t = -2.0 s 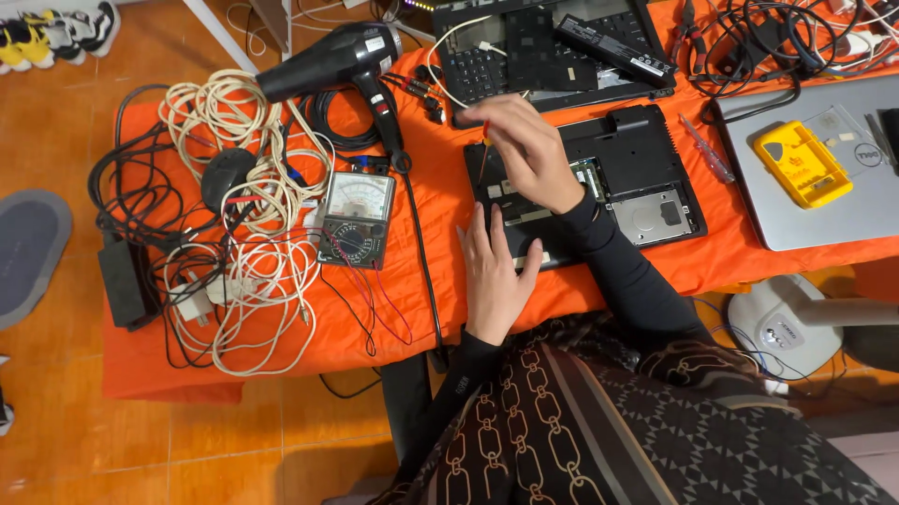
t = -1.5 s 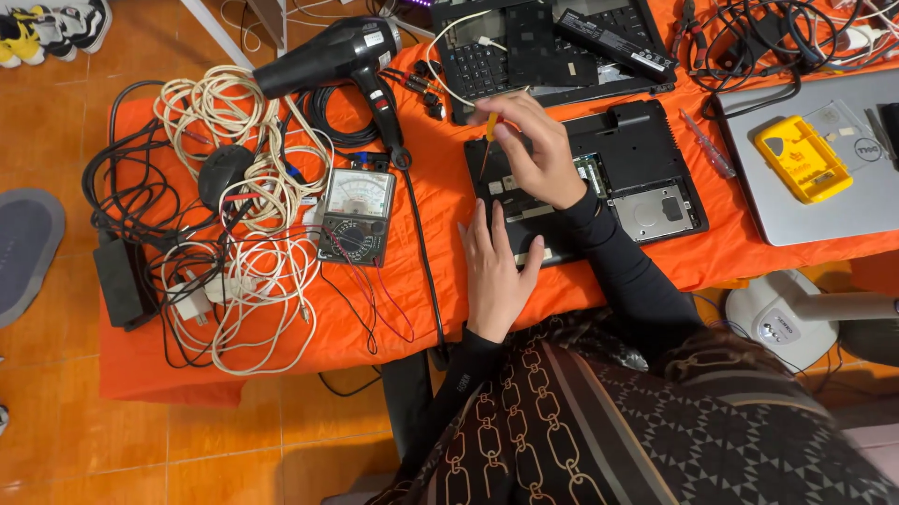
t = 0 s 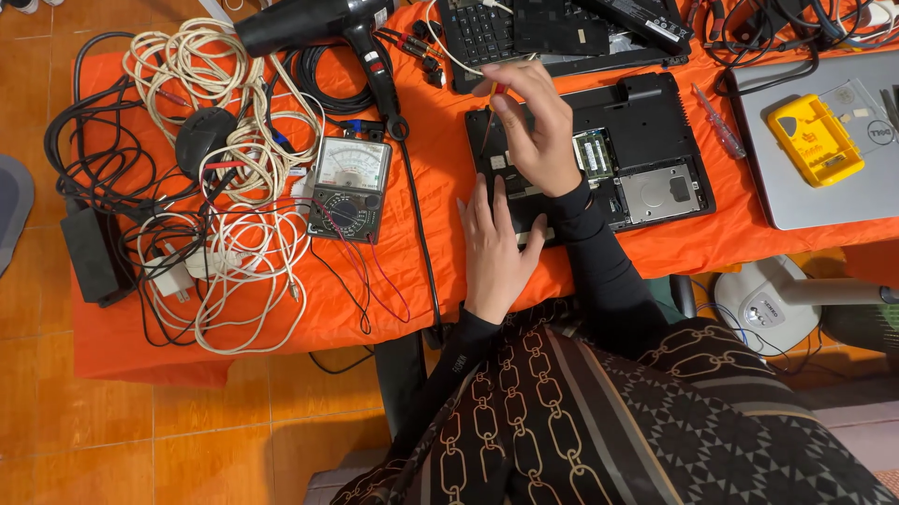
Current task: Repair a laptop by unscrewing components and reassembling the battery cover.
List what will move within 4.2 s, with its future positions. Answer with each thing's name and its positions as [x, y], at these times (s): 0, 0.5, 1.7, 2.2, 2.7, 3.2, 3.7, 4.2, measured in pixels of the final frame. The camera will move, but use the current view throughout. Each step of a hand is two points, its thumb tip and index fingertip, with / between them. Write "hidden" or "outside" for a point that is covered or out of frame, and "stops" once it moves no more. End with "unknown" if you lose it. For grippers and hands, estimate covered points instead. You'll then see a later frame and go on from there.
right hand: [490, 97]/[486, 69] [496, 97]/[494, 68] [492, 108]/[496, 80] [500, 102]/[497, 83] [494, 99]/[490, 73] [497, 97]/[490, 71] [501, 92]/[488, 71] [493, 100]/[485, 77]

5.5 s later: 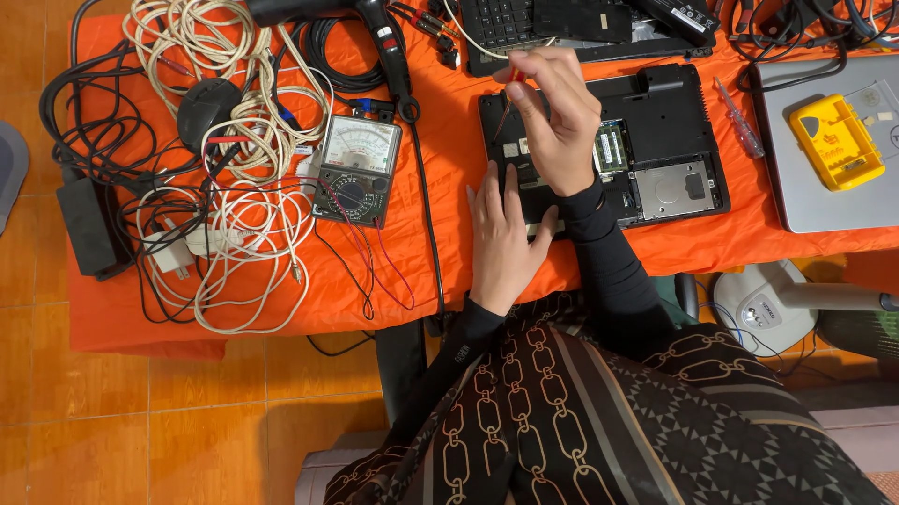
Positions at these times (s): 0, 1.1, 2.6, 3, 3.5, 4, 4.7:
yellow and red handled screwdriver: [508, 102] [507, 100] [520, 89] [521, 87] [519, 86] [514, 94] [515, 100]
right hand: [506, 86]/[510, 54] [500, 90]/[507, 63] [514, 92]/[526, 49] [513, 92]/[525, 48] [520, 92]/[530, 48] [502, 94]/[515, 57] [498, 96]/[514, 63]

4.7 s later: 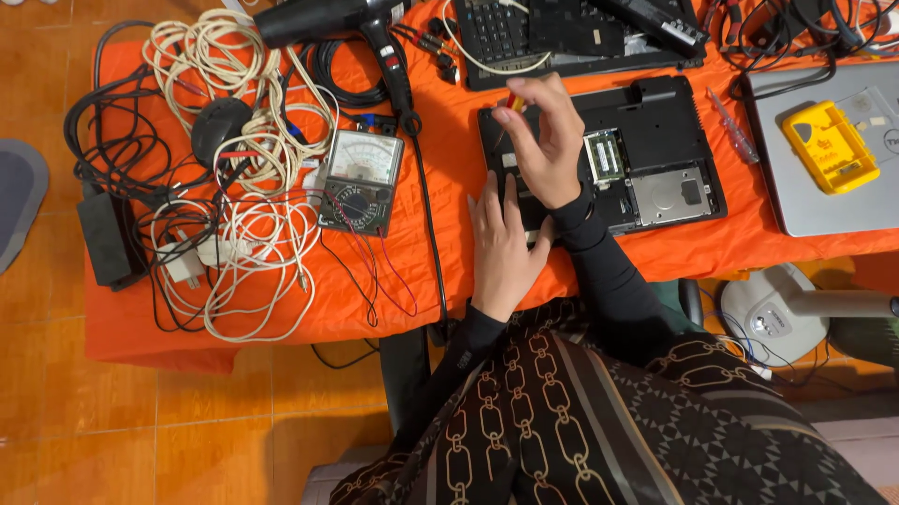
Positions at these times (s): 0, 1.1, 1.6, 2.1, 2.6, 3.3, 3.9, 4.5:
yellow and red handled screwdriver: [511, 115] [512, 107] [511, 109] [550, 101] [799, 109] [769, 161] [730, 165] [706, 146]
left hand: [549, 222]/[508, 178] [550, 221]/[507, 176] [549, 222]/[509, 177] [552, 220]/[508, 177] [549, 220]/[506, 176] [550, 217]/[507, 174] [548, 218]/[505, 174] [530, 208]/[482, 175]
right hand: [496, 113]/[510, 82] [503, 104]/[508, 75] [500, 107]/[509, 68] [561, 90]/[573, 61] [814, 112]/[832, 124] [773, 175]/[779, 169] [736, 175]/[738, 166] [713, 168]/[703, 183]

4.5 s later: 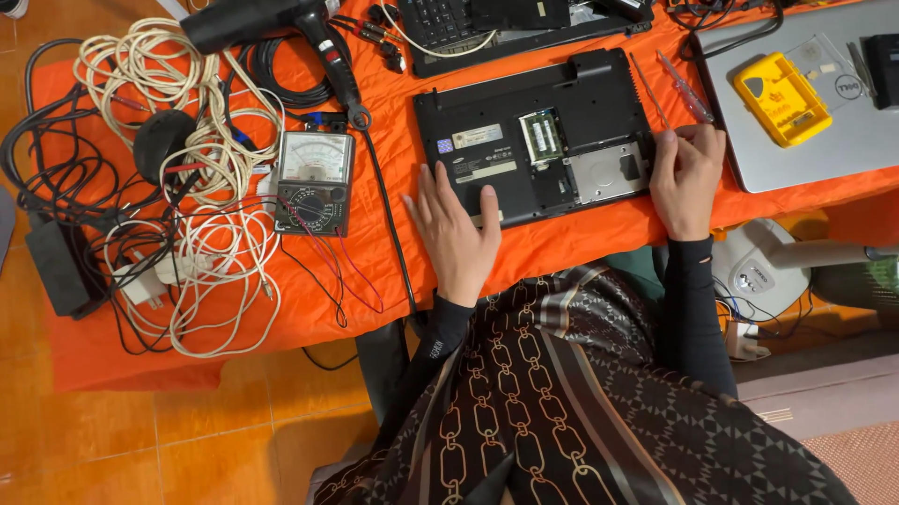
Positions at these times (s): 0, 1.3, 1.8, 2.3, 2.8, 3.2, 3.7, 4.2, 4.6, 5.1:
yellow and red handled screwdriver: [657, 112] [654, 148] stops
left hand: [488, 192]/[438, 164] [477, 196]/[433, 167] [477, 197]/[432, 168] [477, 196]/[432, 168] [478, 196]/[432, 167] [478, 196]/[432, 167] [479, 197]/[431, 166] [479, 197]/[431, 164] [482, 198]/[427, 166] [481, 196]/[419, 167]
right hand: [666, 134]/[659, 150] [647, 149]/[652, 156] [647, 149]/[650, 154] [648, 148]/[651, 154] [647, 147]/[651, 155] [647, 148]/[651, 156] [646, 147]/[650, 151] [646, 147]/[649, 157] [648, 150]/[651, 155] [636, 109]/[650, 98]

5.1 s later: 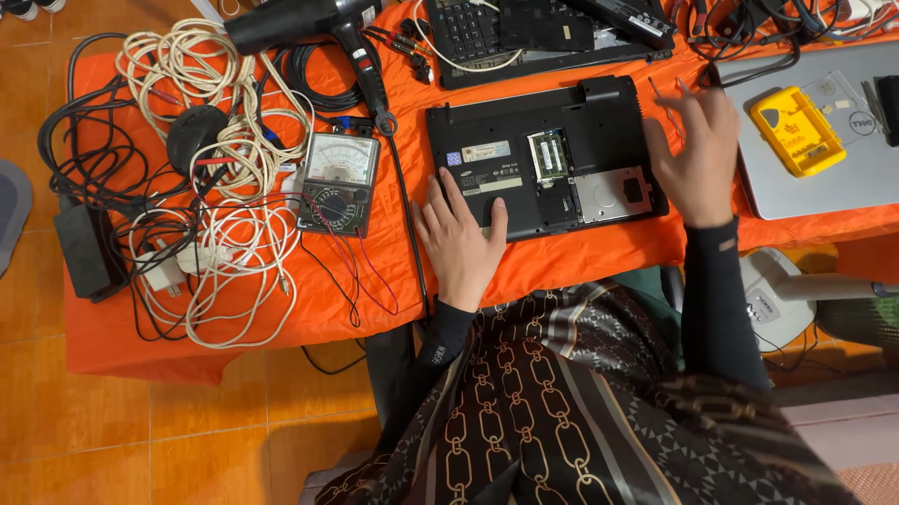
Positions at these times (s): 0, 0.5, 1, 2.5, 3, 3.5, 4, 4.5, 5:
black L-shaped laptop cover panel: [542, 25] [534, 17] [531, 6] [528, 186] [534, 187] [541, 196] [563, 148] [576, 178] [573, 222]
left hand: [497, 203]/[439, 171] [499, 207]/[442, 176] [497, 207]/[441, 176] [489, 211]/[484, 201] [472, 210]/[469, 202] [481, 211]/[473, 216] [508, 219]/[507, 193] [496, 212]/[497, 195] [489, 211]/[468, 181]
right hand: [652, 127]/[666, 116] [551, 53]/[560, 10] [560, 20]/[577, 28] [566, 185]/[556, 166] [582, 179]/[564, 163] [592, 180]/[573, 185] [610, 169]/[589, 155] [589, 196]/[584, 169] [607, 204]/[601, 203]

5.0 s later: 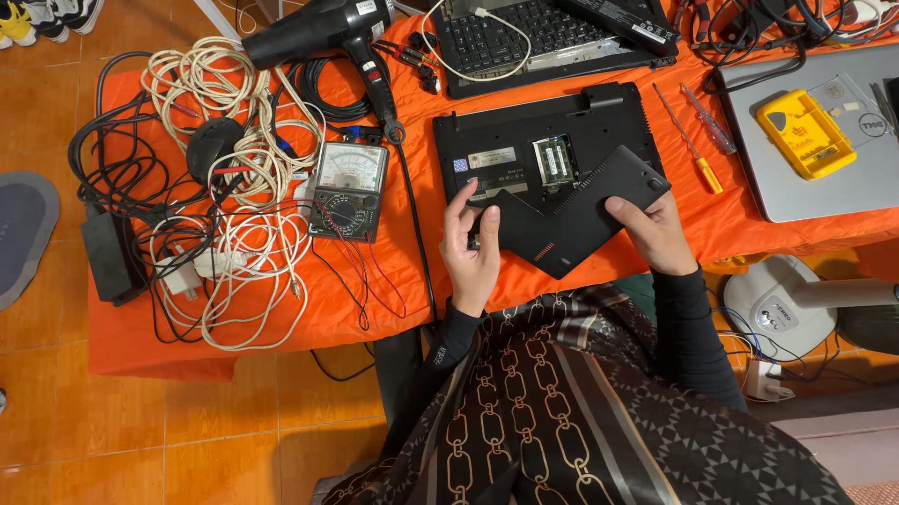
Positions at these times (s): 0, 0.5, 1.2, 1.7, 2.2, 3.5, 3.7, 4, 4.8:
black L-shaped laptop cover panel: [579, 222] [570, 205] [565, 187] [566, 183] [569, 182] [583, 200] stops
left hand: [496, 213]/[475, 183] [515, 219]/[495, 187] [539, 240]/[499, 180] [537, 234]/[494, 182] [532, 229]/[500, 181] [556, 252]/[521, 193] [553, 249]/[526, 195] stops
right hand: [614, 205]/[608, 204] [628, 192]/[620, 159] [629, 184]/[614, 168] [628, 185]/[609, 172] [623, 192]/[602, 187] [632, 188]/[628, 183] [630, 187]/[626, 182] [629, 188]/[626, 184] [614, 193]/[622, 182]

